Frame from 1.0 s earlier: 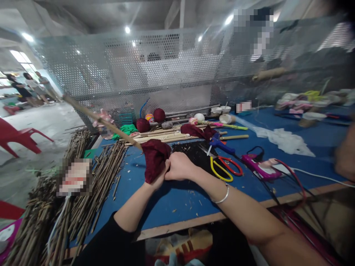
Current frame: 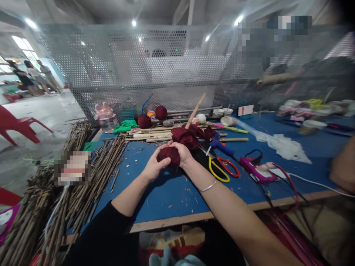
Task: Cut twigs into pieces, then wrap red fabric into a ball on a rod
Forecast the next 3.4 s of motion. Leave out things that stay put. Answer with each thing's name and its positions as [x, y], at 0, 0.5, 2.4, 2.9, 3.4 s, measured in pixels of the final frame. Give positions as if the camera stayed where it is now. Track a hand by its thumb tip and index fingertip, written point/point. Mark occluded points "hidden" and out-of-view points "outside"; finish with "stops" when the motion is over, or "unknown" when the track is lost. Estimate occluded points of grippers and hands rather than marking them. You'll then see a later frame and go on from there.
bamboo rod with dark red fabric ball: [175, 148] [175, 151] hidden hidden [160, 163]
blue hot glue gun: [218, 144] [218, 144] [215, 141] [225, 139] [225, 141]
left hand: [171, 159]/[169, 146] [177, 170]/[169, 146] unknown
right hand: [171, 146]/[170, 146] [173, 147]/[171, 146] [209, 146]/[208, 140] [230, 144]/[229, 143] [167, 161]/[168, 169]

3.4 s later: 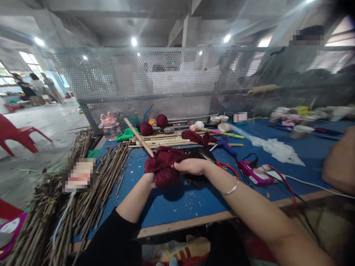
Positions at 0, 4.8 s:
right hand: [172, 165]/[172, 173] [150, 211]/[150, 215]

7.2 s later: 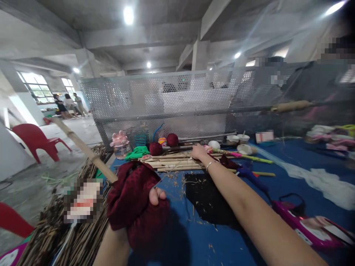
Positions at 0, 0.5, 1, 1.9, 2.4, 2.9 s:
bamboo rod with dark red fabric ball: hidden hidden [163, 215] outside [166, 253] [166, 241]
right hand: [192, 154]/[193, 149] [196, 151]/[197, 144] [205, 205]/[205, 218] [210, 168]/[194, 170] [213, 185]/[218, 188] outside/[172, 252]

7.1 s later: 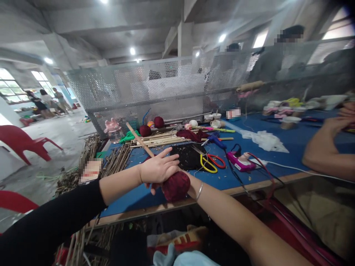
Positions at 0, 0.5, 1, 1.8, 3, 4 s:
bamboo rod with dark red fabric ball: [174, 185] [184, 162] [181, 154] hidden [167, 171] [155, 164]
left hand: [173, 171]/[174, 171] [180, 167]/[182, 161] [179, 160]/[180, 154] unknown

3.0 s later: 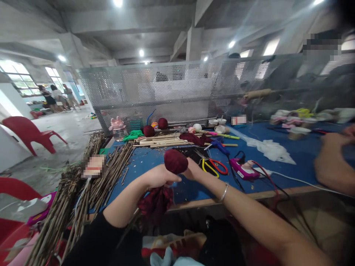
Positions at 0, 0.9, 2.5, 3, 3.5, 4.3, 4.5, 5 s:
bamboo rod with dark red fabric ball: [169, 171] [158, 163] [171, 178] [165, 182] [162, 163] [157, 169] [152, 167] [157, 168]
left hand: [179, 178]/[170, 177] [172, 168]/[162, 169] [175, 191]/[173, 192] [166, 190]/[164, 191] [178, 171]/[171, 175] [162, 170]/[162, 173] [154, 165]/[159, 168] [158, 164]/[159, 171]
right hand: [174, 166]/[174, 168] [171, 159]/[182, 167] [158, 162]/[175, 167] [182, 171]/[200, 173] [179, 150]/[189, 155] [180, 135]/[193, 138] [174, 146]/[184, 151] [161, 165]/[162, 169]

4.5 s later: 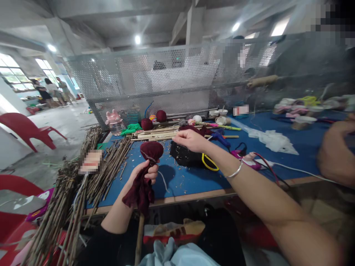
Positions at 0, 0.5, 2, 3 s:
bamboo rod with dark red fabric ball: [149, 163] [154, 164] [151, 176] [153, 172]
left hand: [151, 161]/[156, 163] [156, 159]/[157, 166] [154, 167]/[158, 167] [153, 162]/[154, 165]
right hand: [171, 140]/[182, 146] [158, 160]/[160, 164] [156, 159]/[156, 165] [157, 157]/[158, 162]

